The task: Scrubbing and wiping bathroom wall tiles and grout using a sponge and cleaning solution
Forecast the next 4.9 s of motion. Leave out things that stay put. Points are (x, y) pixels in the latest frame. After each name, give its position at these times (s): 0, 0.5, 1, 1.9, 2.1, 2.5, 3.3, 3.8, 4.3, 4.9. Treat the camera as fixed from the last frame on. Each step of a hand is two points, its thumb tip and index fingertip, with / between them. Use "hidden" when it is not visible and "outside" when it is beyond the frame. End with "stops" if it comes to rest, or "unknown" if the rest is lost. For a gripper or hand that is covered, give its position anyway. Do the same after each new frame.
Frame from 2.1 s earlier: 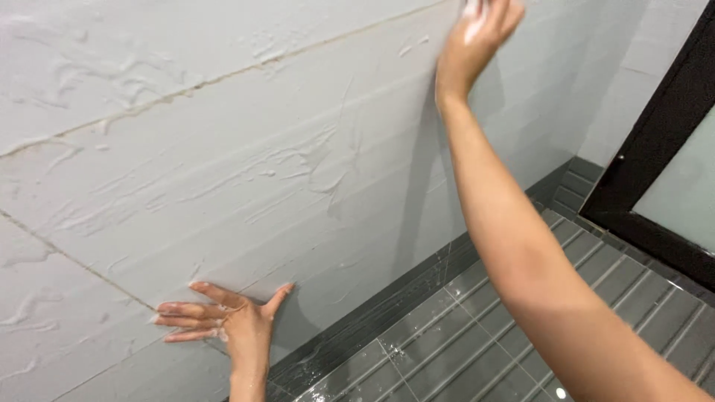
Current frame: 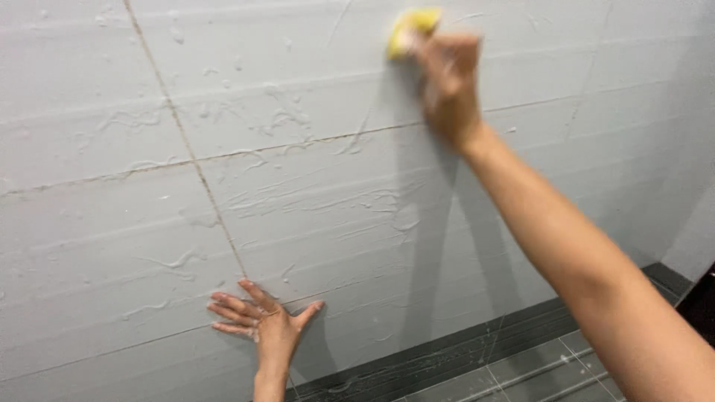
yellow sponge: (412, 33) (248, 152) (221, 171) (172, 205) (135, 198) (60, 185) (158, 300) (201, 153) (305, 194) (399, 230)
left hand: (327, 303)/(243, 285) (323, 308)/(236, 291) (322, 313)/(235, 291) (314, 327)/(235, 296) (319, 327)/(240, 297) (319, 322)/(253, 291) (307, 314)/(226, 304) (287, 317)/(238, 306) (257, 306)/(220, 293) (292, 299)/(255, 274)
right hand: (423, 69)/(413, 50) (277, 158)/(262, 156) unknown

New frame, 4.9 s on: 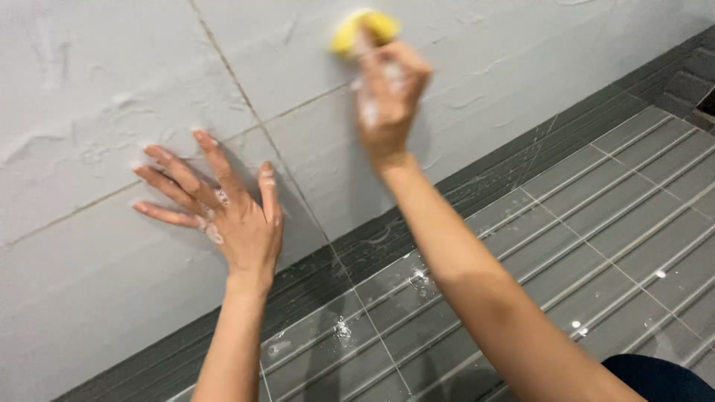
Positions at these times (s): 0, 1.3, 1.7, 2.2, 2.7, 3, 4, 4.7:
yellow sponge: (364, 33) (427, 88) (381, 173) (431, 134) (433, 108) (453, 154) (451, 73) hidden
left hand: (261, 160)/(201, 137) (297, 161)/(253, 127) (284, 161)/(244, 123) (291, 161)/(264, 114) (319, 158)/(275, 122) (357, 170)/(274, 125) (336, 190)/(264, 137) (335, 190)/(253, 149)
right hand: (370, 71)/(367, 47) (430, 116)/(433, 110) (381, 194)/(380, 183) (412, 157)/(424, 142) (428, 138)/(433, 129) (435, 176)/(451, 154) (436, 110)/(460, 80) (484, 81)/(505, 56)

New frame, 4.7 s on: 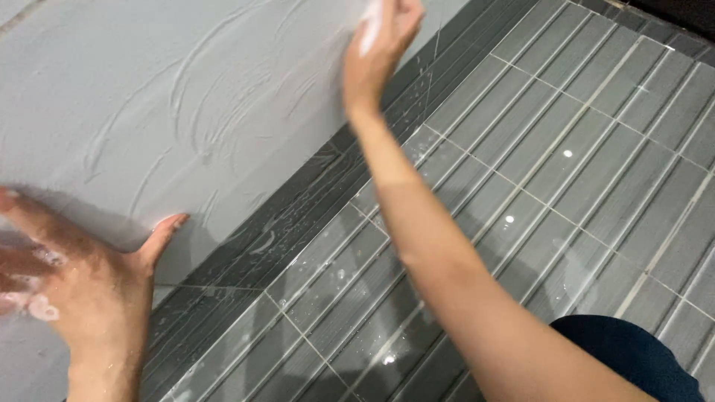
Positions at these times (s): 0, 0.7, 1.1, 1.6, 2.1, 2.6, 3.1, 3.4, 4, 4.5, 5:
yellow sponge: hidden hidden (406, 106) (445, 72) (366, 132) (387, 92) (305, 174) (210, 252) (209, 251) (280, 245) (286, 222)
left hand: (188, 217)/outside (168, 241)/(62, 273) (164, 243)/(77, 289) (161, 263)/(87, 322) (178, 238)/(14, 246) (175, 235)/outside (151, 237)/(11, 188) (111, 259)/outside (121, 288)/outside (131, 287)/outside (126, 284)/outside
right hand: (371, 30)/outside (434, 11)/outside (393, 130)/(401, 112) (435, 96)/(448, 71) (353, 157)/(360, 135) (404, 121)/(396, 102) (299, 200)/(297, 190) (213, 265)/(207, 253) (212, 276)/(210, 255) (286, 249)/(282, 252) (292, 230)/(289, 227)

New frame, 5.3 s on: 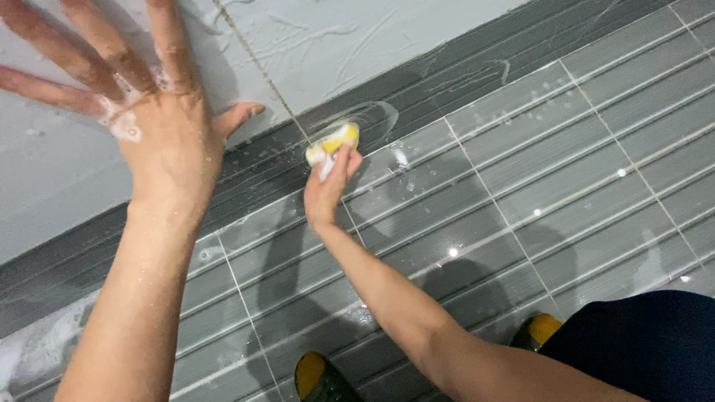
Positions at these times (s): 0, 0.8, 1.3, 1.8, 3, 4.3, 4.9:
yellow sponge: (334, 143) (387, 91) (395, 140) (462, 110) (488, 89) (520, 69) (545, 31)
left hand: (256, 117)/outside (298, 100)/outside (324, 58)/outside (359, 124)/outside (296, 100)/(230, 136) outside outside
right hand: (321, 164)/(336, 141) (370, 123)/(396, 94) (403, 146)/(394, 149) (445, 122)/(469, 108) (480, 103)/(486, 94) (506, 87)/(517, 65) (531, 53)/(541, 28)

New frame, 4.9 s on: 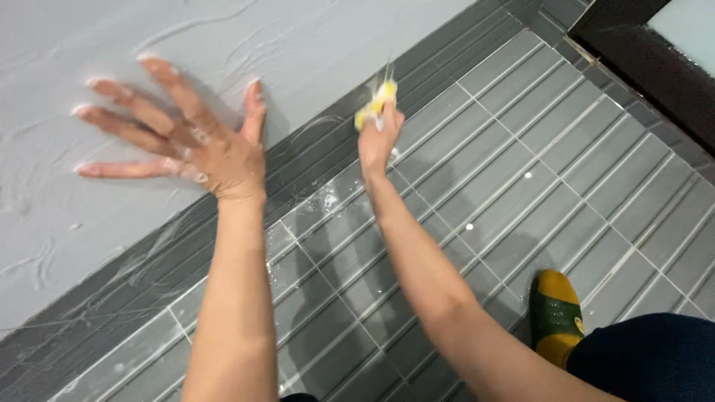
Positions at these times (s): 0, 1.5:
yellow sponge: (379, 103) (386, 78)
left hand: (261, 81)/(151, 67) (280, 48)/(138, 44)
right hand: (374, 120)/(376, 101) (374, 107)/(389, 79)

